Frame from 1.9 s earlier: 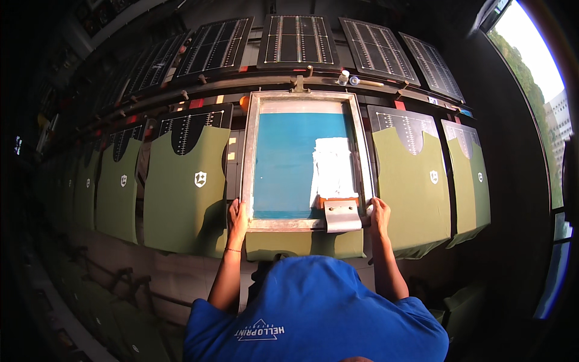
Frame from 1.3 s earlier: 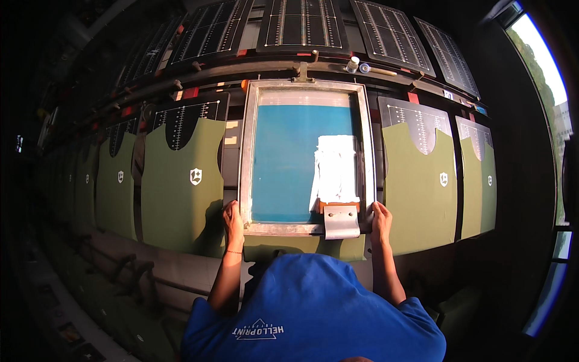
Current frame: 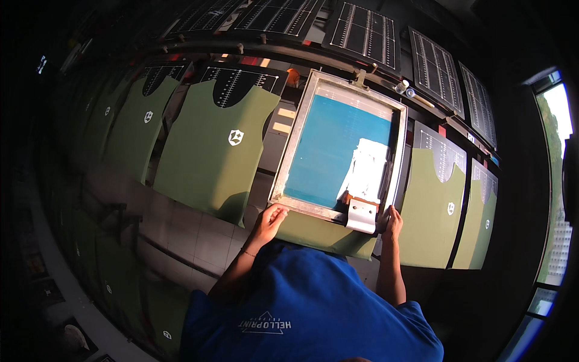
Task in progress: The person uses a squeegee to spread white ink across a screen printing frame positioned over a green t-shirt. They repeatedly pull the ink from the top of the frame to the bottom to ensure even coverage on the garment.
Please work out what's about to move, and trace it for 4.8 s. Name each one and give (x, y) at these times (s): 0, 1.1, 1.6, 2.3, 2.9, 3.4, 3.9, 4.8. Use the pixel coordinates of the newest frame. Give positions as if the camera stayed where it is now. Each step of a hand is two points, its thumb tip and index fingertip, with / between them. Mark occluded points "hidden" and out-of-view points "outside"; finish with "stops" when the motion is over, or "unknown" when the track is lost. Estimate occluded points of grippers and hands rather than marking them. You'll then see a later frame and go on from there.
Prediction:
squeegee with metal handle: (362, 214) (372, 157) (363, 191) (366, 171) (359, 215) (374, 160) (357, 217) (368, 185)
left hand: (284, 213)/(287, 213) (347, 220)/(349, 228) (348, 220)/(349, 228) (358, 177)/(368, 168) (350, 220)/(357, 211) (368, 163)/(375, 158) (347, 221)/(356, 213) (359, 189)/(370, 181)
right hand: (392, 205)/(387, 205) (381, 167)/(381, 160) (369, 197)/(370, 189) (375, 177)/(371, 169) (364, 223)/(363, 210) (381, 164)/(378, 162) (362, 223)/(361, 212) (374, 192)/(373, 182)

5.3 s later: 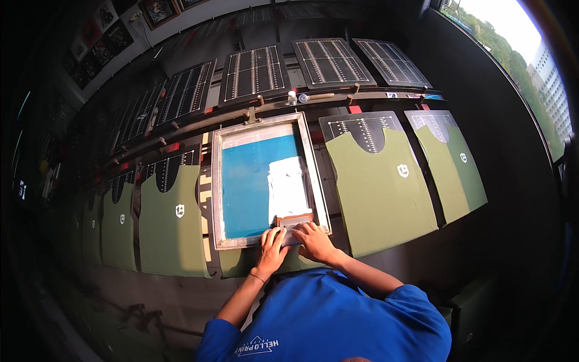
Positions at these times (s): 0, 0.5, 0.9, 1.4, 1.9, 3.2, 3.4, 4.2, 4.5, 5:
aluminium screen printing frame with blue mesh: (267, 181) (264, 181) (262, 180) (283, 181) (372, 165) (372, 164) (371, 164) (377, 162) stops
squeegee with metal handle: (295, 229) (292, 231) (292, 230) (317, 232) (405, 211) (403, 209) (402, 209) (408, 198) (400, 165) (397, 167)
left hand: (283, 245)/(281, 230) (213, 224)/(216, 227) (210, 223)/(212, 225) (220, 230)/(220, 231) (314, 211)/(311, 212) (319, 211)/(318, 211) (318, 210)/(314, 212) (407, 217)/(411, 222) (402, 212)/(407, 217) (404, 212)/(408, 218)
right hand: (301, 244)/(295, 227) (324, 213)/(325, 207) (321, 210)/(322, 206) (350, 207)/(348, 204) (429, 191)/(425, 188) (427, 187)/(421, 185) (427, 186)/(421, 185) (419, 205)/(414, 194) (412, 167)/(409, 163) (408, 168)/(405, 163)

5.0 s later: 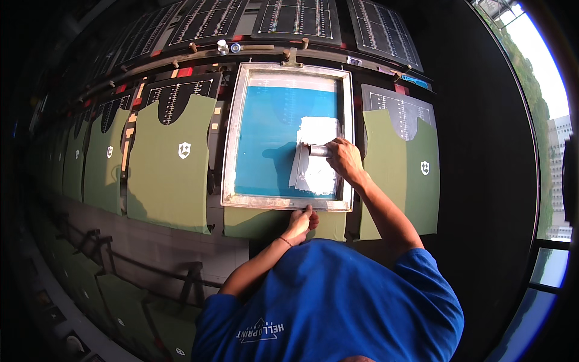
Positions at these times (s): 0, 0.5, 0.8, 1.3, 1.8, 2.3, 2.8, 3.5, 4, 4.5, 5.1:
aluminium screen printing frame with blue mesh: (290, 137) (292, 137) (292, 137) (292, 137) (292, 137) (292, 137) (292, 137) (298, 136) (289, 135) (308, 144) (414, 159)
squeegee with metal handle: (319, 150) (317, 193) (322, 134) (316, 196) (322, 157) (316, 180) (320, 158) (316, 196) (311, 195) (337, 204) (423, 208)
left hand: (311, 205)/(315, 214) (309, 203)/(312, 188) (313, 142)/(320, 133) (309, 202)/(314, 192) (314, 163)/(320, 154) (309, 186)/(316, 176) (313, 164)/(320, 154) (244, 173)/(236, 164) (214, 169)/(217, 171) (227, 177)/(235, 183) (354, 182)/(350, 193)
right hand: (330, 156)/(328, 148) (326, 196)/(323, 186) (331, 140)/(327, 134) (325, 198)/(321, 189) (331, 162)/(326, 154) (327, 182)/(322, 175) (330, 163)/(325, 154) (345, 193)/(351, 183) (345, 183)/(342, 179) (375, 190)/(368, 200) (443, 199)/(438, 204)

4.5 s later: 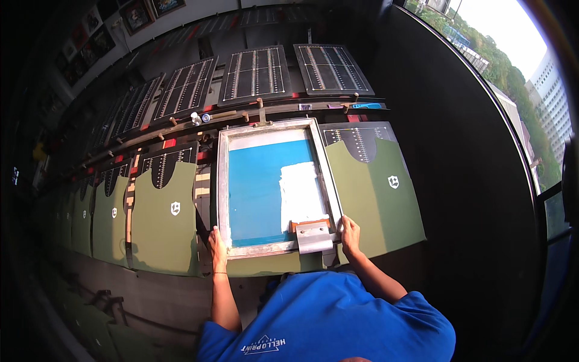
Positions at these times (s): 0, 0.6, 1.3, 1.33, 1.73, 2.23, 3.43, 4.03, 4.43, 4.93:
aluminium screen printing frame with blue mesh: (274, 188) (375, 177) (375, 172) (377, 172) (371, 172) (371, 174) (375, 173) (371, 173) (369, 173) (377, 172)
squeegee with metal handle: (313, 236) (403, 220) (402, 212) (402, 212) (396, 220) (395, 222) (397, 215) (389, 168) (383, 161) (395, 212)
left hand: (214, 227)/(222, 233) (322, 213)/(322, 224) (319, 212)/(320, 222) (322, 211)/(322, 221) (313, 215)/(317, 218) (311, 218)/(314, 219) (398, 238)/(395, 245) (395, 226)/(398, 231) (394, 227)/(398, 231) (398, 232)/(391, 228)
right hand: (346, 216)/(342, 226) (424, 206)/(419, 212) (422, 197)/(418, 201) (422, 197)/(417, 200) (416, 202)/(413, 202) (415, 203)/(412, 203) (409, 220)/(410, 206) (403, 170)/(399, 165) (396, 163)/(393, 158) (408, 218)/(405, 207)

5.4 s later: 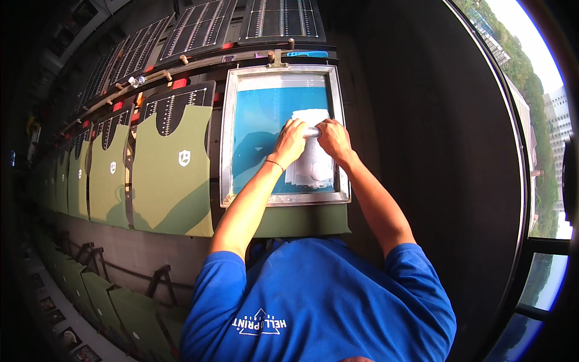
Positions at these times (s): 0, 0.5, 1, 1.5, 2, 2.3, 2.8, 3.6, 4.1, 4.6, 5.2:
aluminium screen printing frame with blue mesh: (283, 135) (283, 135) (283, 135) (283, 135) (283, 135) (283, 135) (279, 138) (283, 151) (202, 248) (184, 326) outside
squeegee with metal handle: (312, 132) (314, 191) (314, 153) (310, 171) (312, 159) (312, 191) (304, 194) (314, 216) (260, 269) (229, 285) (236, 323)
left hand: (301, 141)/(307, 131) (303, 196)/(309, 184) (304, 160)/(311, 148) (300, 177)/(307, 165) (303, 166)/(310, 154) (303, 206)/(308, 193) (214, 176)/(210, 173) (200, 205)/(205, 205) (204, 329)/(205, 318) (249, 350)/(249, 344) (322, 344)/(320, 334)
right hand: (322, 135)/(317, 131) (325, 192)/(319, 182) (326, 155)/(320, 148) (322, 173)/(315, 163) (326, 160)/(319, 154) (321, 206)/(316, 188) (347, 178)/(345, 172) (348, 193)/(346, 185) (265, 230)/(261, 219) (197, 267)/(195, 261) (209, 331)/(211, 330)

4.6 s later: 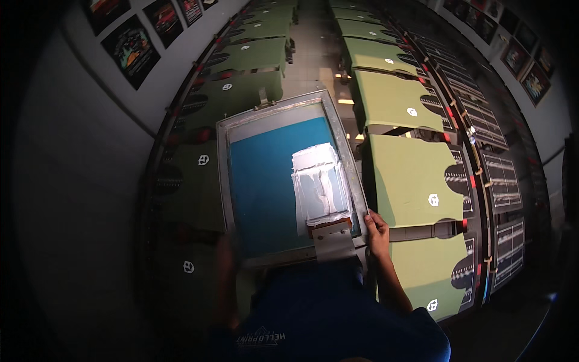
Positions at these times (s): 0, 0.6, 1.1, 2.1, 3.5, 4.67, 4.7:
aluminium screen printing frame with blue mesh: (288, 181) (205, 248) (187, 279) stops
squeegee with metal handle: (332, 241) (267, 231) (233, 253) (233, 261) (224, 268) (213, 266) (217, 267)
left hand: (230, 239)/(232, 237) (232, 315)/(241, 313) (215, 330)/(223, 328) (220, 335)/(222, 328) (250, 275)/(256, 273) (240, 267)/(249, 266) (241, 268)/(249, 269)
right hand: (366, 217)/(364, 212) (257, 197)/(254, 198) (220, 224)/(219, 223) (225, 225)/(227, 226) (238, 264)/(224, 264) (220, 258)/(211, 259) (224, 259)/(214, 260)

